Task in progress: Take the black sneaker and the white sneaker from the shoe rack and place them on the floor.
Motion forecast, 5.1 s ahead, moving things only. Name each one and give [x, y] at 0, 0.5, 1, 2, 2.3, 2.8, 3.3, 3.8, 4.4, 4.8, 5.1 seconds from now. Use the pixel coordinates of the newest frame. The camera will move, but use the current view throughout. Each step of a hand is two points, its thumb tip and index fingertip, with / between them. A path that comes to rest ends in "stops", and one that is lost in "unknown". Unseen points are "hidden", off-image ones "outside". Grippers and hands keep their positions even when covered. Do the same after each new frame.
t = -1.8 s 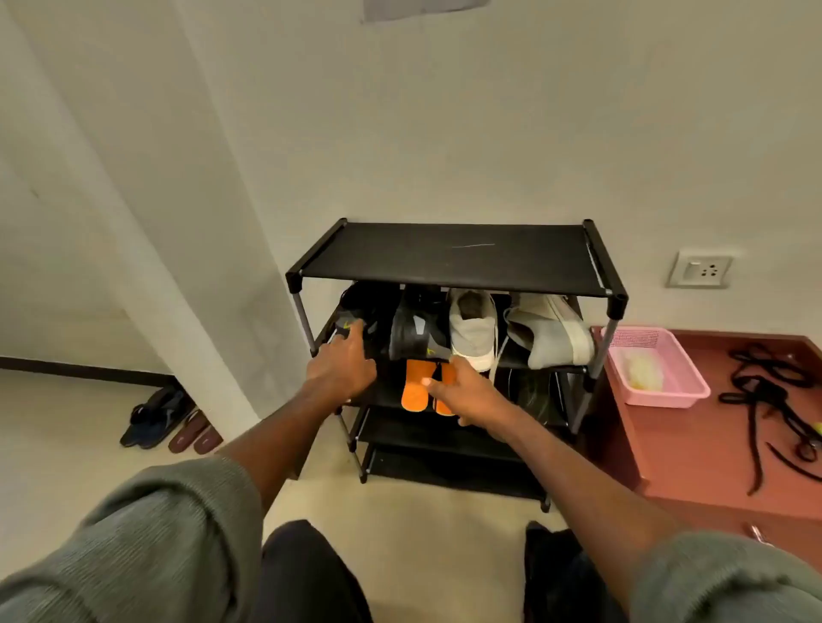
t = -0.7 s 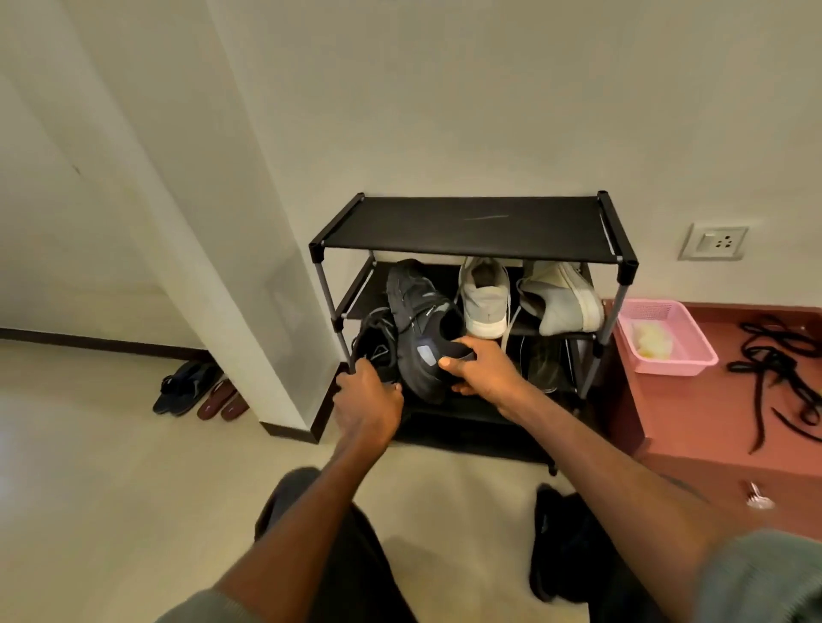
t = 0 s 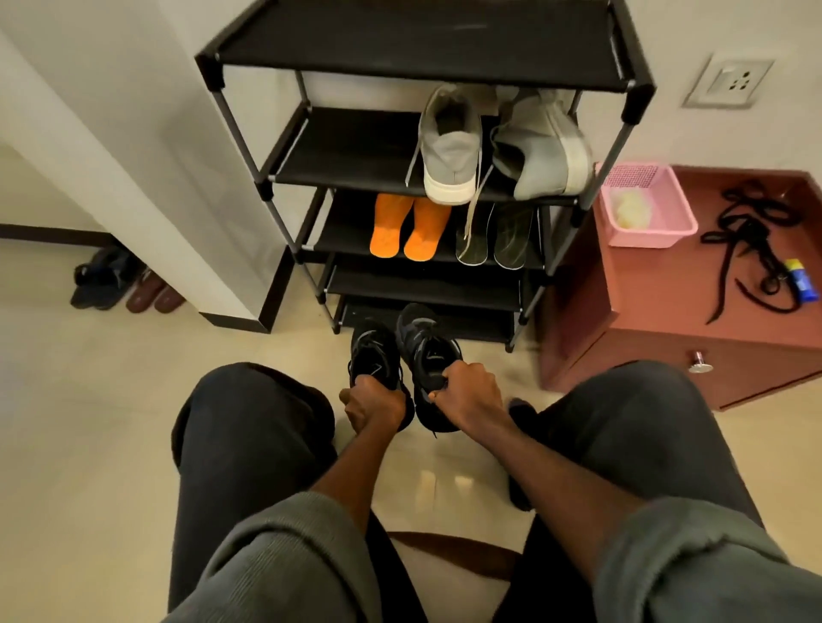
black sneaker (right foot): [428, 357] [418, 356] [417, 365] [421, 385] stops
white sneaker (left foot): [450, 144] [450, 144] [450, 144] [450, 144] [454, 129] [467, 139] [455, 208] [482, 221] [481, 236] [459, 354] [467, 372]
white sneaker (right foot): [542, 148] [542, 148] [542, 148] [542, 148] [544, 142] [540, 138] [520, 194] [545, 233] [543, 243] [512, 358] [512, 382]
left hand: [396, 386]/[371, 391] [385, 393]/[368, 389] [384, 406]/[360, 407] [477, 179]/[466, 116] [475, 161]/[458, 138] [479, 166]/[463, 152] [483, 257]/[465, 246] [498, 295]/[486, 276] [493, 313]/[479, 303] [478, 398]/[460, 385] [474, 406]/[463, 394]
right hand: [430, 391]/[440, 385] [419, 385]/[429, 380] [413, 416]/[418, 417] [526, 224]/[513, 166] [529, 205]/[527, 179] [565, 173]/[567, 132] [519, 264]/[543, 238] [543, 307]/[566, 294] [541, 325]/[562, 317] [520, 407]/[535, 384] [517, 401]/[524, 387]

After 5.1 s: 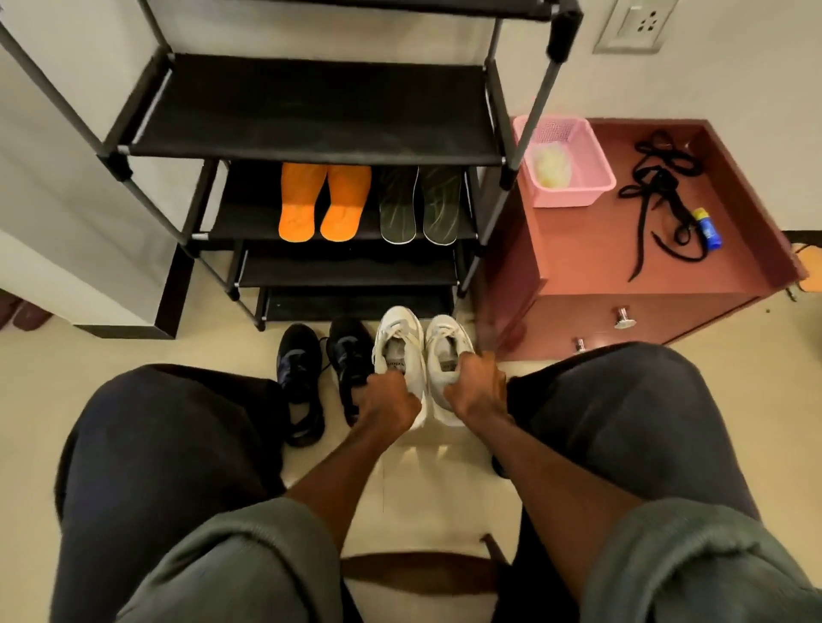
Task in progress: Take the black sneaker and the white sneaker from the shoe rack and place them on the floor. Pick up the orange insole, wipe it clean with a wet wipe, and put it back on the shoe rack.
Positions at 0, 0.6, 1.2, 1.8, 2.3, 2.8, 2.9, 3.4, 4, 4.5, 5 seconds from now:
white sneaker (right foot): [448, 362] [438, 366] [441, 383] stops
orange insole: [301, 202] [301, 202] [301, 202] [296, 209] [302, 222] [402, 280] [409, 297] [426, 283] [477, 222] [467, 235] [426, 233]
yellowish-white wet wipe: [552, 164] [552, 164] [552, 164] [552, 164] [552, 164] [552, 164] [552, 164] [552, 164] [552, 164] [544, 157] [590, 141]
left hand: [409, 397]/[397, 385] [409, 418]/[402, 392] [376, 282]/[382, 278] [290, 230]/[287, 242] [291, 256]/[294, 259] [334, 275]/[361, 308] [346, 254]/[371, 287] [387, 188]/[451, 217] [460, 135]/[509, 161] [450, 147]/[500, 173] [408, 125]/[456, 160]
right hand: [454, 385]/[459, 368] [449, 401]/[452, 393] [413, 297]/[403, 295] [333, 237]/[327, 238] [343, 216]/[341, 236] [401, 288]/[403, 286] [410, 301]/[409, 298] [426, 285]/[427, 284] [571, 173]/[565, 173] [547, 176]/[559, 167] [579, 167]/[579, 152]

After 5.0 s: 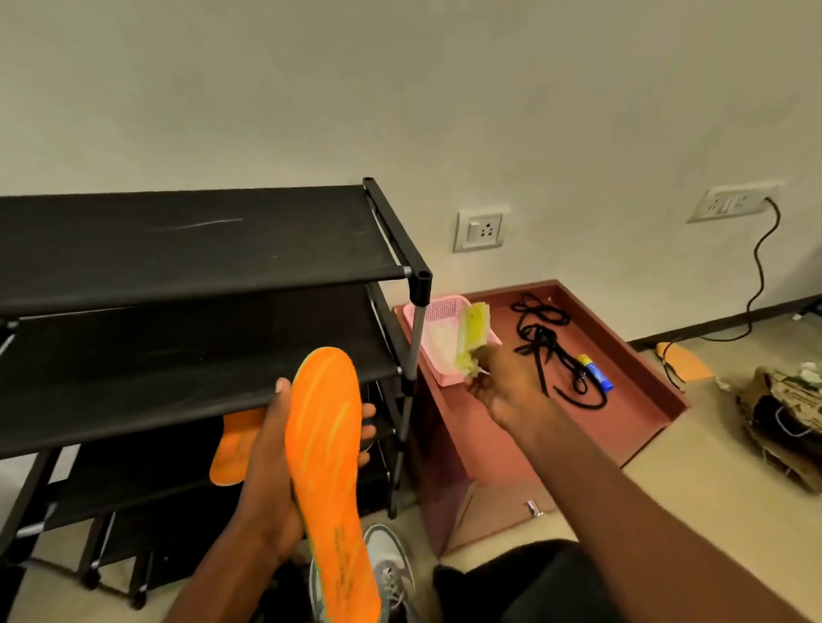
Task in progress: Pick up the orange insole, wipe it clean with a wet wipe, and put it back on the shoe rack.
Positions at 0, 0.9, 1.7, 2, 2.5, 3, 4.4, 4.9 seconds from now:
orange insole: [330, 482] [260, 530] [301, 555] [305, 553] [294, 560] [293, 555] [295, 558] [315, 553]
yellowish-white wet wipe: [473, 337] [324, 437] [309, 438] [323, 427] [328, 431] [328, 432] [312, 435] [327, 425]
left hand: [286, 386]/[348, 396] [220, 430]/[271, 436] [273, 434]/[312, 435] [287, 431]/[323, 439] [287, 429]/[329, 438] [292, 432]/[332, 444] [299, 436]/[333, 446] [301, 436]/[339, 443]
right hand: [471, 362]/[467, 349] [328, 435]/[318, 414] [310, 449]/[302, 429] [320, 438]/[316, 415] [329, 446]/[317, 424] [333, 439]/[322, 425] [319, 445]/[305, 429] [331, 437]/[320, 422]

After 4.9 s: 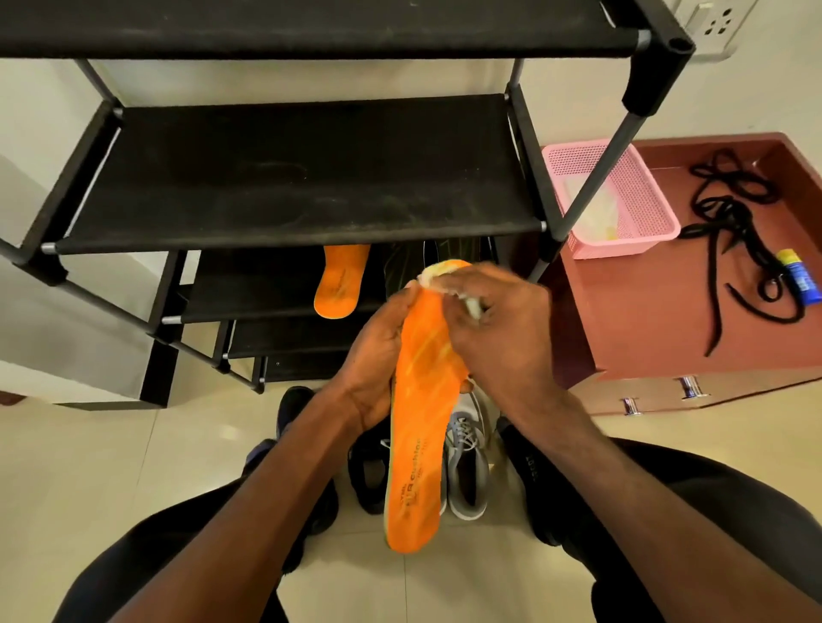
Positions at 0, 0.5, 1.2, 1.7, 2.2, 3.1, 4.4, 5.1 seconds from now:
orange insole: [425, 409] [428, 402] [421, 402] [420, 396] [422, 377] [428, 381] [419, 371] [430, 376]
yellowish-white wet wipe: [447, 279] [464, 286] [434, 310] [451, 279] [468, 265] [473, 263] [435, 300] [465, 271]
left hand: [417, 284]/[461, 302] [412, 284]/[458, 304] [413, 286]/[452, 308] [413, 282]/[451, 304] [409, 270]/[456, 284] [418, 279]/[450, 292] [407, 274]/[443, 292] [416, 279]/[452, 299]
right hand: [452, 293]/[441, 274] [465, 293]/[456, 272] [436, 315]/[420, 299] [457, 284]/[447, 263] [470, 271]/[461, 252] [477, 269]/[467, 252] [440, 302]/[428, 290] [466, 280]/[454, 263]

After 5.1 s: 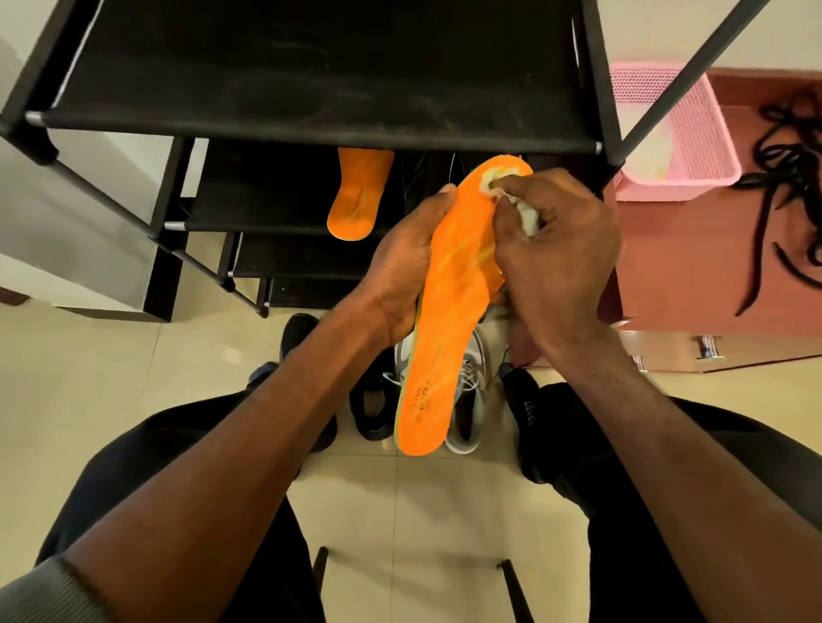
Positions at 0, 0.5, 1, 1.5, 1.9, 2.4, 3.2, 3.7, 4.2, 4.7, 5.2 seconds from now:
orange insole: [451, 304] [437, 277] [440, 293] [422, 305] [422, 309] [423, 314] [441, 307] [434, 300] [446, 305] [440, 304] [436, 307]
yellowish-white wet wipe: [506, 190] [515, 208] [493, 197] [458, 225] [489, 208] [449, 233] [505, 198] [443, 244] [472, 219] [458, 226] [435, 250]
left hand: [449, 195]/[484, 223] [420, 166]/[453, 190] [446, 177]/[490, 202] [444, 186]/[499, 214] [453, 198]/[502, 218] [449, 200]/[484, 223] [437, 180]/[478, 204] [428, 184]/[475, 209] [436, 187]/[485, 206] [430, 190]/[481, 208] [436, 195]/[487, 217]
right hand: [505, 200]/[493, 179] [511, 182]/[512, 168] [488, 207]/[484, 183] [460, 229]/[446, 212] [489, 211]/[478, 194] [454, 239]/[435, 224] [506, 206]/[496, 188] [441, 257]/[424, 239] [473, 230]/[458, 212] [460, 235]/[446, 222] [442, 250]/[425, 240]

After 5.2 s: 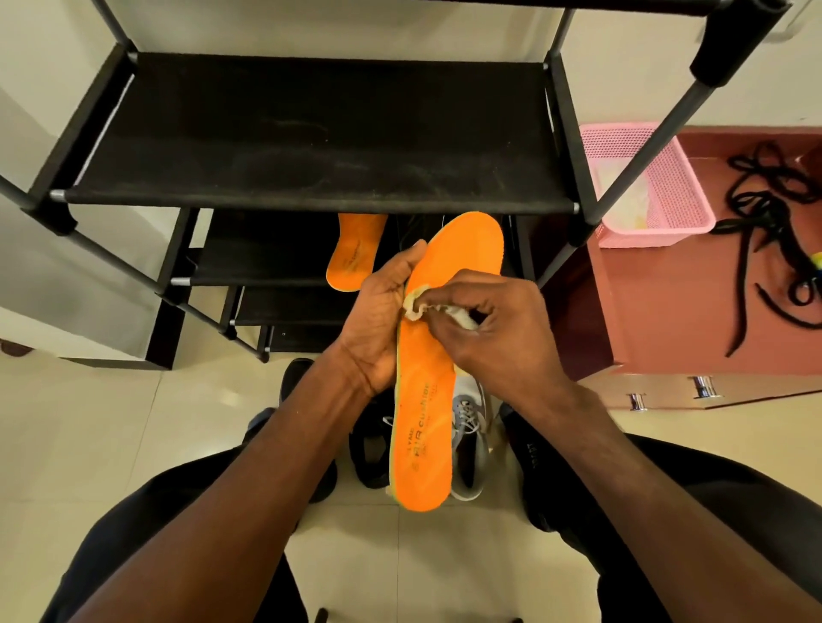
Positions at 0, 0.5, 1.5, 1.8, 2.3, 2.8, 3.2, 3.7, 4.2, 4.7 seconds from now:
orange insole: [430, 361] [436, 361] [431, 349] [441, 350] [443, 339] [438, 339] [429, 341] [437, 365] [434, 340] [415, 322]
yellowish-white wet wipe: [428, 306] [429, 303] [438, 291] [500, 250] [472, 266] [476, 259] [437, 289] [465, 278] [486, 239] [434, 295]
left hand: [428, 255]/[475, 277] [430, 252]/[480, 273] [422, 239]/[476, 256] [443, 244]/[487, 259] [427, 237]/[473, 250] [424, 236]/[470, 250] [418, 234]/[468, 253] [421, 242]/[495, 273] [452, 233]/[478, 260] [386, 214]/[443, 232]
right hand: [434, 306]/[418, 297] [433, 304]/[417, 295] [443, 296]/[426, 283] [503, 256]/[492, 235] [477, 270]/[463, 255] [480, 260]/[469, 246] [444, 291]/[432, 282] [469, 268]/[459, 255] [488, 247]/[479, 229] [437, 297]/[428, 285]

